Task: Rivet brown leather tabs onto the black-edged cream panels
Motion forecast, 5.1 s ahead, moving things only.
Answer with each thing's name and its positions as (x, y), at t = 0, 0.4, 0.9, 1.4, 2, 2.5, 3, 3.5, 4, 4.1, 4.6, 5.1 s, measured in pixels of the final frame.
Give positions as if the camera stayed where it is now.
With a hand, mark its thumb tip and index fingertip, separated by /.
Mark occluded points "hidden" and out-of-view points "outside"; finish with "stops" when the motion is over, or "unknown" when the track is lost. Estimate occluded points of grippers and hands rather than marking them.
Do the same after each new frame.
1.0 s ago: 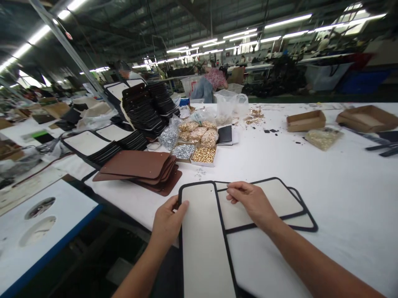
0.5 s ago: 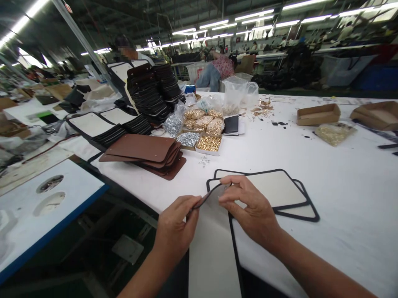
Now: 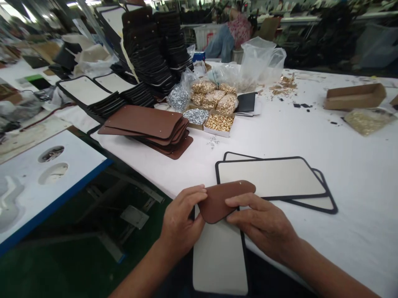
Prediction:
black-edged cream panel with brown leather back: (219, 242) (219, 232) (217, 229) (207, 226) (207, 223) (207, 223) (208, 222) (207, 221) (210, 220) (211, 218) (238, 206) (240, 210)
left hand: (203, 205)/(209, 198) (202, 209)/(212, 205) (203, 204)/(212, 202) (202, 190)/(206, 186) (203, 185)/(207, 186) (203, 184)/(209, 184) (203, 184)/(209, 184) (206, 185)/(211, 180) (206, 188)/(211, 182) (207, 188)/(213, 181) (198, 228)/(196, 219) (213, 231)/(214, 239)
right hand: (238, 217)/(231, 222) (238, 213)/(234, 217) (236, 219)/(232, 224) (206, 193)/(199, 196) (212, 191)/(205, 193) (209, 189)/(205, 188) (209, 188)/(207, 189) (215, 180)/(216, 165) (217, 182)/(212, 182) (217, 181)/(212, 181) (255, 152)/(261, 139) (212, 148)/(210, 148)

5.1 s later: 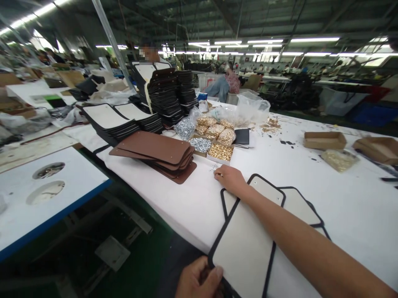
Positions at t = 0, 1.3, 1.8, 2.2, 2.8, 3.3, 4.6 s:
black-edged cream panel with brown leather back: (248, 240) (280, 213) (277, 212) (273, 213) (268, 210) stops
left hand: (224, 263)/(222, 276) (219, 213)/(226, 205) (220, 217)/(228, 211) (223, 215)/(229, 211) (223, 207)/(228, 210) (224, 208)/(227, 210) (223, 212)/(227, 209)
right hand: (217, 175)/(215, 175) (240, 222)/(237, 221) (239, 219)/(237, 218) (235, 217)/(231, 218) (230, 212)/(227, 212) (230, 211)/(227, 211) (228, 210)/(225, 207)

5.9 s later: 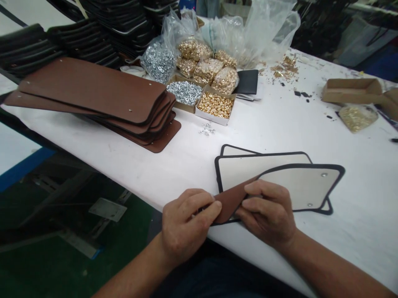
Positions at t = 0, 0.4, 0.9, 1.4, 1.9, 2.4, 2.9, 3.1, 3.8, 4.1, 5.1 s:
black-edged cream panel with brown leather back: (280, 184) (277, 181) (270, 181) (265, 177) (266, 180) (263, 183) (263, 184) (261, 185) (267, 194) (268, 194) (213, 219)
left hand: (209, 208)/(222, 207) (209, 211)/(220, 210) (216, 211)/(225, 214) (212, 202)/(223, 194) (216, 194)/(224, 188) (218, 190)/(223, 190) (218, 191)/(222, 192) (217, 192)/(223, 192) (214, 197)/(220, 196) (214, 197)/(219, 194) (135, 209)/(152, 194)
right hand: (235, 202)/(243, 207) (231, 203)/(261, 222) (235, 211)/(232, 214) (229, 200)/(226, 197) (224, 192)/(224, 192) (224, 191)/(224, 195) (223, 190)/(224, 194) (225, 189)/(226, 177) (223, 191)/(220, 191) (223, 190)/(220, 189) (208, 130)/(212, 131)

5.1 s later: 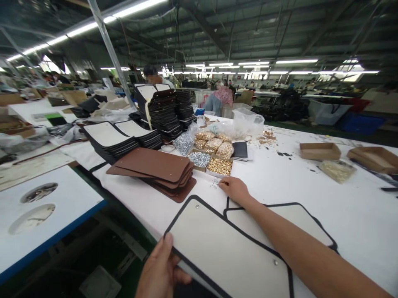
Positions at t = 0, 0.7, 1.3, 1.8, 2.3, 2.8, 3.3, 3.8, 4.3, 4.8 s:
black-edged cream panel with brown leather back: (227, 252) (214, 254) (216, 267) (227, 262) (231, 283) (226, 277) (228, 272) (223, 273) (218, 276) (222, 276)
left hand: (179, 234)/(183, 232) (197, 211)/(194, 212) (211, 214)/(208, 210) (224, 212)/(222, 212) (221, 229)/(226, 226) (223, 234)/(229, 228) (224, 236)/(232, 232) (225, 232)/(228, 231) (222, 222)/(224, 226) (222, 221)/(222, 228)
right hand: (219, 184)/(222, 185) (221, 185)/(222, 184) (253, 201)/(247, 204) (254, 211)/(249, 209) (245, 234)/(236, 224) (246, 247)/(238, 240) (246, 243)/(240, 237) (236, 231)/(236, 234) (229, 225)/(228, 226) (229, 227)/(225, 228)

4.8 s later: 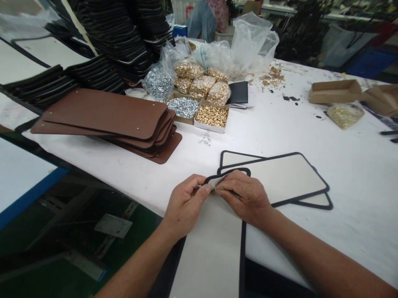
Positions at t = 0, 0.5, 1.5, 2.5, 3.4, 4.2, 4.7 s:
black-edged cream panel with brown leather back: (211, 244) (212, 244) (217, 244) (192, 181) hidden (97, 114) (97, 114)
black-edged cream panel with brown leather back: (275, 179) (275, 179) (275, 179) (275, 179) (272, 180) (248, 196) (243, 195)
left hand: (211, 185)/(212, 191) (211, 185)/(214, 189) (212, 190)/(215, 189) (181, 217)/(185, 199) unknown
right hand: (220, 190)/(216, 192) (218, 188)/(216, 190) (218, 185)/(217, 186) (280, 165)/(271, 154) (237, 174)/(233, 167) (217, 157)/(215, 155) (213, 142)/(213, 144)

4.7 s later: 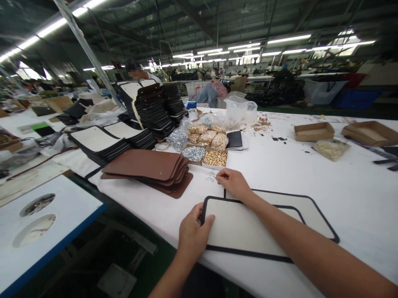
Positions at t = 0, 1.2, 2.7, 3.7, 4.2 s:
black-edged cream panel with brown leather back: (252, 228) (263, 226) (279, 240) (262, 213) (262, 216)
left hand: (211, 215)/(209, 204) (220, 211)/(215, 211) (219, 225)/(226, 221) (215, 216)/(219, 216) (214, 217)/(219, 216)
right hand: (217, 178)/(218, 180) (234, 213)/(230, 214) unknown

